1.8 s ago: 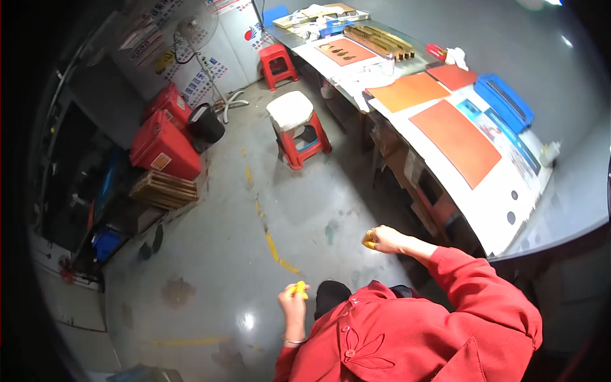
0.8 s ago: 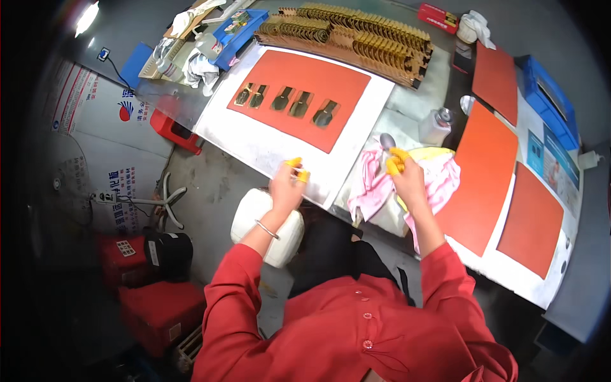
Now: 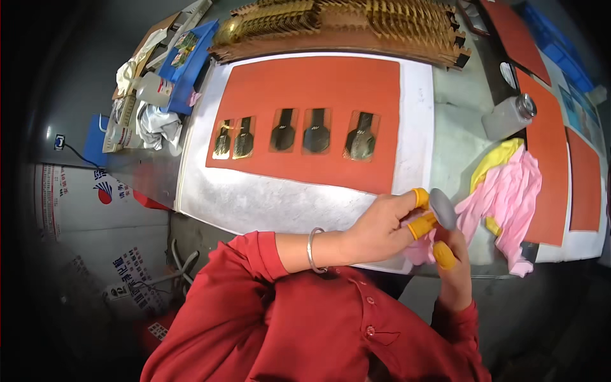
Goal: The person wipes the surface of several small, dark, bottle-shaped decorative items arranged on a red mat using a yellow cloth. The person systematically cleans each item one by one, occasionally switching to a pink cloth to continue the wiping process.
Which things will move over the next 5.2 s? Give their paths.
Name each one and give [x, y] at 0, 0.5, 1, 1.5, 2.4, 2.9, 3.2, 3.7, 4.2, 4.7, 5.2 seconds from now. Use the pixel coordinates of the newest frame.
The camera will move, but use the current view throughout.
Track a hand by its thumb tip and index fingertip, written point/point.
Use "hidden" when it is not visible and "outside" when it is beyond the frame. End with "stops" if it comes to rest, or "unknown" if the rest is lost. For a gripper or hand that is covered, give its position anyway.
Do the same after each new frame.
pink cloth dauber with round gray pad: [432, 227] [285, 236] [331, 224] [376, 258] [328, 219] [400, 224] [526, 222] [539, 120] [541, 133] [428, 185] [434, 186]
gold plate with dark bottle shape: [362, 136] [362, 136] [362, 136] [362, 136] [362, 136] [362, 136] [362, 136] [365, 142] [364, 149] stops
left hand: [430, 222]/[429, 213] [286, 230]/[295, 235] [292, 231]/[295, 195] [348, 213]/[347, 225] [301, 187]/[318, 220] [302, 221]/[306, 185] [335, 173]/[338, 111] [357, 166]/[369, 107] [356, 176]/[364, 119] [261, 210]/[261, 195] [271, 216]/[271, 201]
right hand: [430, 236]/[420, 209] [287, 238]/[280, 218] [340, 211]/[336, 207] [344, 239]/[356, 230] [298, 217]/[300, 201] [414, 202]/[418, 195] [549, 173]/[545, 166] [537, 108]/[544, 103] [548, 111]/[548, 99] [375, 175]/[383, 166] [376, 162]/[382, 159]

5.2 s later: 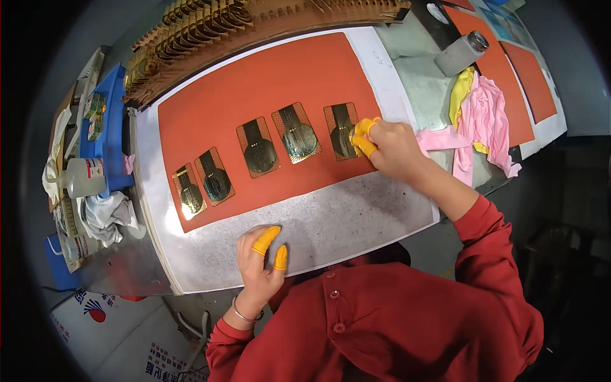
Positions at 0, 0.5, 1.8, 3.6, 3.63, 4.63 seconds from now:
pink cloth dauber with round gray pad: [425, 139] [428, 142] [487, 50] [417, 135] [416, 131] [407, 127]
left hand: [284, 247]/[277, 232] [284, 248]/[276, 233] [275, 249]/[270, 236] [296, 208]/[272, 161] [310, 197]/[287, 141] [245, 231]/[224, 206]
right hand: [360, 140]/[364, 135] [360, 143]/[367, 138] [481, 41]/[483, 38] [390, 143]/[391, 133] [389, 141]/[390, 131] [351, 146]/[350, 142]

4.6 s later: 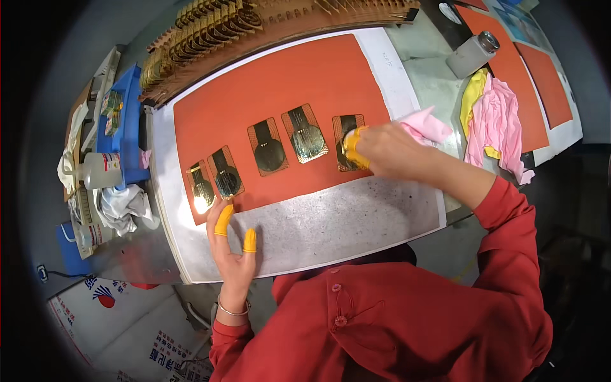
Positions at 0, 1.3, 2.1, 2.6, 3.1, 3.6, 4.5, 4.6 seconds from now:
pink cloth dauber with round gray pad: [415, 129] [372, 104] [366, 112] [380, 108] [373, 117] [366, 94] [354, 108] [351, 111]
left hand: [252, 226]/[233, 202] [257, 244]/[243, 226] unknown
right hand: [359, 147]/[358, 143] [328, 140]/[314, 135] [335, 139]/[329, 131] [354, 142]/[348, 132] [333, 146]/[325, 140] [313, 116]/[310, 111] [293, 131]/[289, 125] [297, 136]/[294, 131]

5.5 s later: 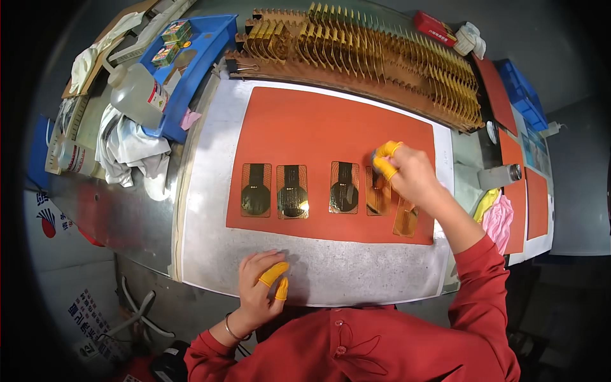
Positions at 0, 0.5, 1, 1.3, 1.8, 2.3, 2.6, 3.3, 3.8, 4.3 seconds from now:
pink cloth dauber with round gray pad: [384, 164] [416, 197] [411, 181] [394, 185] [363, 159] [366, 166] [367, 163] [523, 174] [521, 178] [379, 188]
left hand: [284, 281]/[285, 267] [284, 283]/[285, 268] [283, 281]/[285, 268] [286, 281]/[287, 268] [289, 281]/[288, 270] [288, 279]/[286, 268] [288, 279]/[287, 269] [269, 207]/[268, 181] [279, 184]/[278, 165] [231, 250]/[223, 229]
right hand: [375, 169]/[382, 167] [356, 186]/[363, 186] [352, 165]/[357, 163] [333, 197]/[331, 190] [302, 166]/[301, 159] [302, 162]/[307, 157] [303, 163]/[307, 159] [524, 152]/[526, 150] [520, 169]/[521, 167] [322, 203]/[325, 193]

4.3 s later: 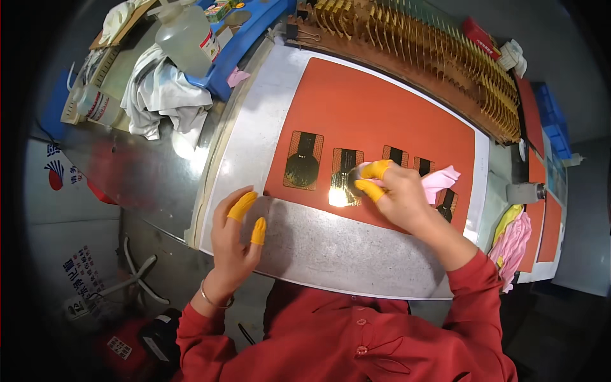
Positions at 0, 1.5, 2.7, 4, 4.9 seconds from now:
pink cloth dauber with round gray pad: [425, 181] [424, 174] [326, 135] [389, 158] [340, 114]
left hand: [260, 223]/[256, 198] [243, 221]/[244, 201] [262, 227]/[255, 210] stops
right hand: [365, 187]/[369, 177] [353, 161]/[355, 154] [314, 150]/[311, 143] [326, 145]/[325, 139] [326, 120]/[330, 117]

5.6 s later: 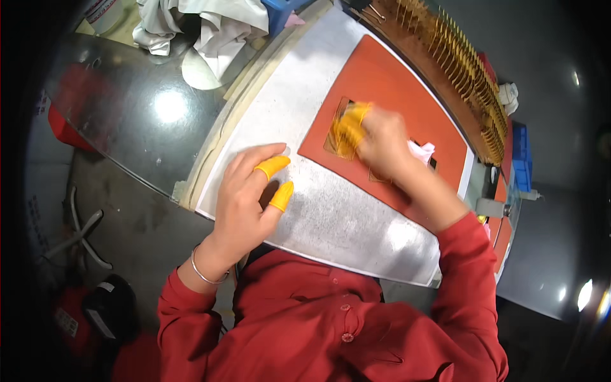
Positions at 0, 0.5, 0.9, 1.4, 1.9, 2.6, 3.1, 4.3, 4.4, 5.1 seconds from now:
pink cloth dauber with round gray pad: [412, 150] [408, 244] [445, 263] [448, 225] [455, 241] [462, 234] [452, 207] [441, 257] [441, 255] [440, 251]
gold plate with dark bottle shape: [439, 208] [439, 208] [439, 208] [439, 208] [439, 208] [439, 208] [439, 208] [439, 222] [441, 226] [441, 208]
left hand: [284, 186]/[283, 165] [271, 181]/[264, 138] [404, 221]/[434, 180] [417, 235]/[435, 212] [497, 357]/[503, 351] [508, 331]/[512, 322] [366, 219]/[362, 219] [428, 239]/[451, 208] [433, 239]/[455, 208] [416, 206]/[438, 169]
right hand: [348, 125]/[348, 117] [388, 278]/[389, 272] [440, 253]/[441, 251] [430, 200]/[431, 197] [433, 216]/[436, 213] [440, 211]/[444, 207] [420, 176]/[422, 171] [443, 243]/[444, 242] stops

